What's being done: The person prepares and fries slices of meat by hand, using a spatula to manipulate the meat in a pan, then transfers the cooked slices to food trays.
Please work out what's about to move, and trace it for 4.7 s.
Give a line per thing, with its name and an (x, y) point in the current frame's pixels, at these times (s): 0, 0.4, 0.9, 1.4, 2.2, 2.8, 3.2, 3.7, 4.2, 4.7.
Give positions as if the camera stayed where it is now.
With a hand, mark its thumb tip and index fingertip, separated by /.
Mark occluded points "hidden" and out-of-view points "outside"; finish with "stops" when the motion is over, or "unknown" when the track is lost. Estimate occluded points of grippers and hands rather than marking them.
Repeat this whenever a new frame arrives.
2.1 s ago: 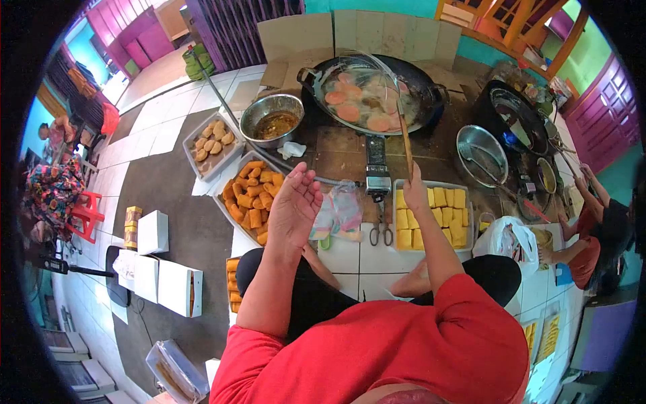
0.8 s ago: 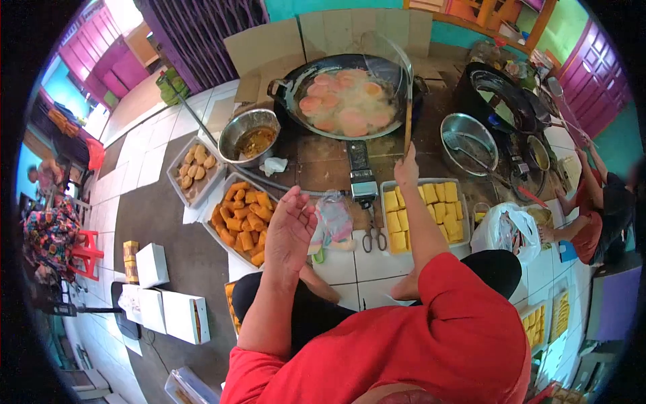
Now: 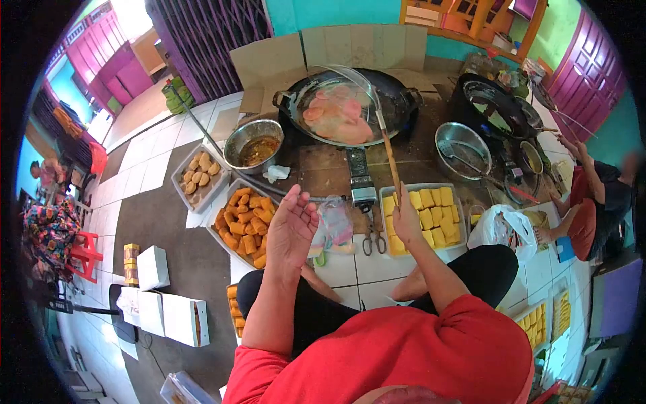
wire skimmer with wooden handle: (373, 103) (367, 119) (366, 96) (359, 97) (352, 104) (347, 105) (337, 107) (371, 103) (378, 110) (369, 116)
right hand: (397, 207)/(406, 182) (408, 213)/(414, 187) (402, 190)/(407, 167) (388, 178)/(392, 157) (377, 180)/(380, 166) (366, 188)/(369, 176) (374, 208)/(380, 183) (395, 193)/(401, 171) (395, 192)/(403, 173) (389, 196)/(392, 188)

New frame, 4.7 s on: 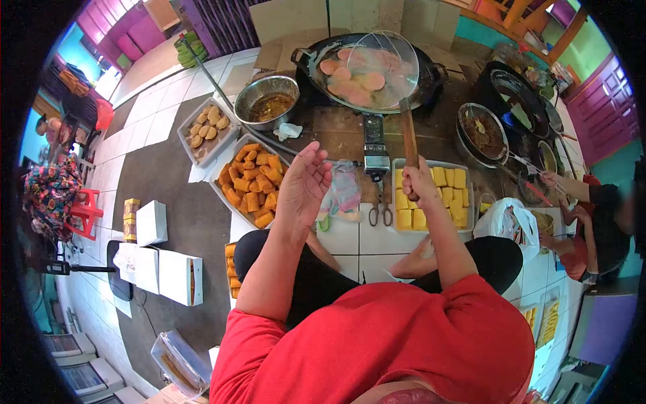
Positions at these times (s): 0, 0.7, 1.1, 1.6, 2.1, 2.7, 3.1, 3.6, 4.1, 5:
wire skimmer with wooden handle: (396, 83) (378, 79) (402, 61) (403, 61) (398, 73) (381, 71) (369, 71) (423, 77) (423, 58) (428, 51)
right hand: (406, 169)/(410, 161) (401, 184)/(405, 165) (413, 161)/(421, 143) (421, 171)/(431, 148) (410, 170)/(417, 151) (403, 182)/(411, 160) (406, 187)/(415, 160) (431, 179)/(441, 156) (438, 143)/(448, 121) (443, 118)/(450, 103)

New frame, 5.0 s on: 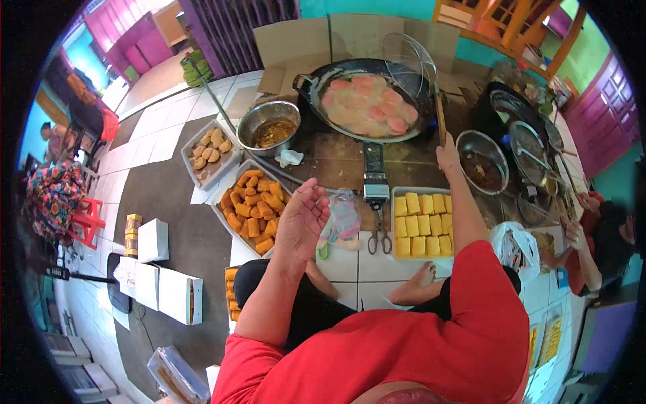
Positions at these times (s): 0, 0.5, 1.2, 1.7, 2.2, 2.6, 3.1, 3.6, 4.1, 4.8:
wire skimmer with wooden handle: (427, 79) (384, 84) (407, 81) (425, 93) (414, 96) (420, 96) (415, 107) (388, 83) (390, 90) (385, 98)
right hand: (441, 147)/(449, 131) (422, 165)/(426, 142) (423, 173)/(433, 150) (423, 170)/(437, 154) (425, 189)/(437, 168) (434, 207)/(446, 182) (430, 196)/(438, 174) (410, 162)/(417, 140) (419, 196)/(427, 172) (402, 192)/(411, 173)

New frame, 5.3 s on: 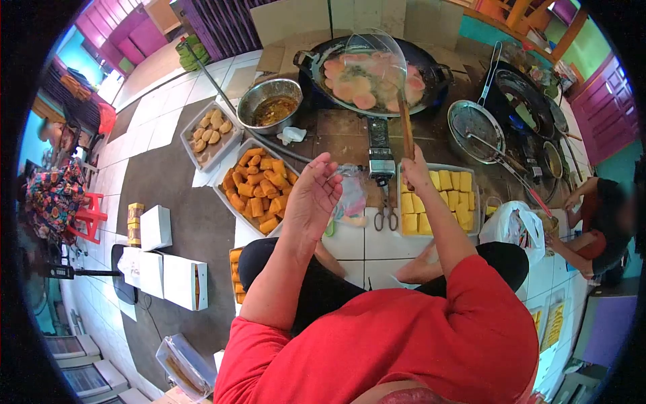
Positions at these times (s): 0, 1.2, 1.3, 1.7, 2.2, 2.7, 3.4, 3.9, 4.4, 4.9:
wire skimmer with wooden handle: (392, 77) (376, 65) (373, 68) (361, 73) (417, 75) (403, 68) (413, 69) (414, 69) (335, 67) (279, 107)
left hand: (318, 165)/(324, 156) (314, 166)/(321, 156) (313, 168)/(320, 158) (310, 169)/(317, 160) (312, 166)/(319, 159) (326, 163)/(332, 155) (317, 162)/(323, 155) (297, 166)/(304, 161) (214, 182)/(214, 176) (213, 189)/(216, 178)
right hand: (404, 161)/(409, 146) (407, 176)/(414, 154) (405, 178)/(413, 156) (411, 187)/(418, 160) (430, 167)/(438, 147) (432, 173)/(443, 150) (435, 175)/(440, 155) (435, 172)/(442, 155) (358, 149)/(359, 136) (310, 139)/(308, 141)

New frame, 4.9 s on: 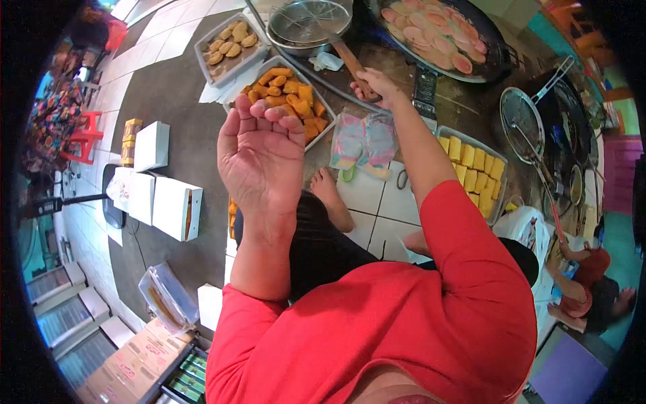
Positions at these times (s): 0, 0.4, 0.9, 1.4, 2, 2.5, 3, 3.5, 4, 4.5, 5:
empty pink and clear plastic packets: (363, 142) (364, 143) (366, 147) (366, 161) (523, 183) (533, 247) (528, 245) stops
left hand: (231, 115)/(239, 99) (325, 107)/(335, 103) (343, 144)/(327, 130) (347, 142)/(339, 138) (406, 154)/(409, 153) (458, 180)/(456, 175) (462, 164)/(460, 149) (392, 131)/(423, 136) (353, 166)/(371, 175) (265, 185)/(272, 180) (391, 162)/(406, 155)
right hand: (358, 71)/(354, 73) (394, 135)/(403, 136) (387, 159)/(393, 154) (385, 174)/(388, 168) (531, 196)/(533, 186) (538, 264)/(540, 261) (533, 263)/(541, 253) (455, 327)/(461, 331) (444, 310)/(443, 314) (469, 322)/(474, 324) (438, 115)/(441, 102)

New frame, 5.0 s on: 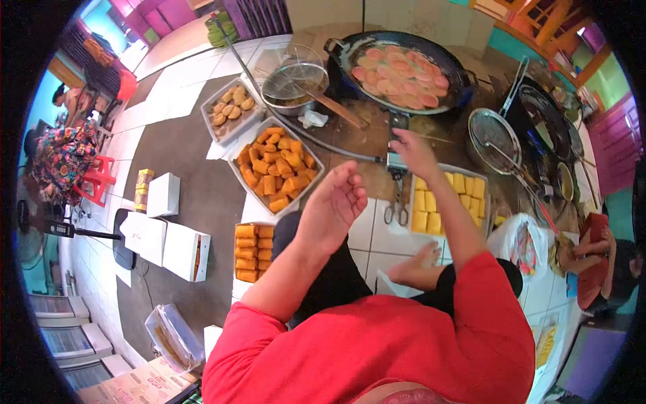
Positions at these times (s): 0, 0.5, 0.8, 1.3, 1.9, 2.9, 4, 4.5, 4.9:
wire skimmer with wooden handle: (305, 87) (298, 80) (301, 60) (457, 65) (453, 70) (441, 69) (433, 59) (418, 70) (429, 62)
left hand: (340, 172)/(350, 166) (303, 140)/(312, 133) (307, 135)/(314, 129) (381, 102)/(388, 100) (388, 107)/(388, 106) (398, 118)/(399, 116) (394, 118)/(397, 115) (389, 117)/(391, 115) (395, 119)/(397, 118)
right hand: (395, 143)/(398, 133) (307, 122)/(311, 127) (350, 133)/(350, 132) (468, 161)/(481, 144) (456, 156)/(468, 140) (457, 171)/(468, 152) (444, 156)/(454, 137) (423, 145)/(427, 138) (446, 159)/(455, 144)

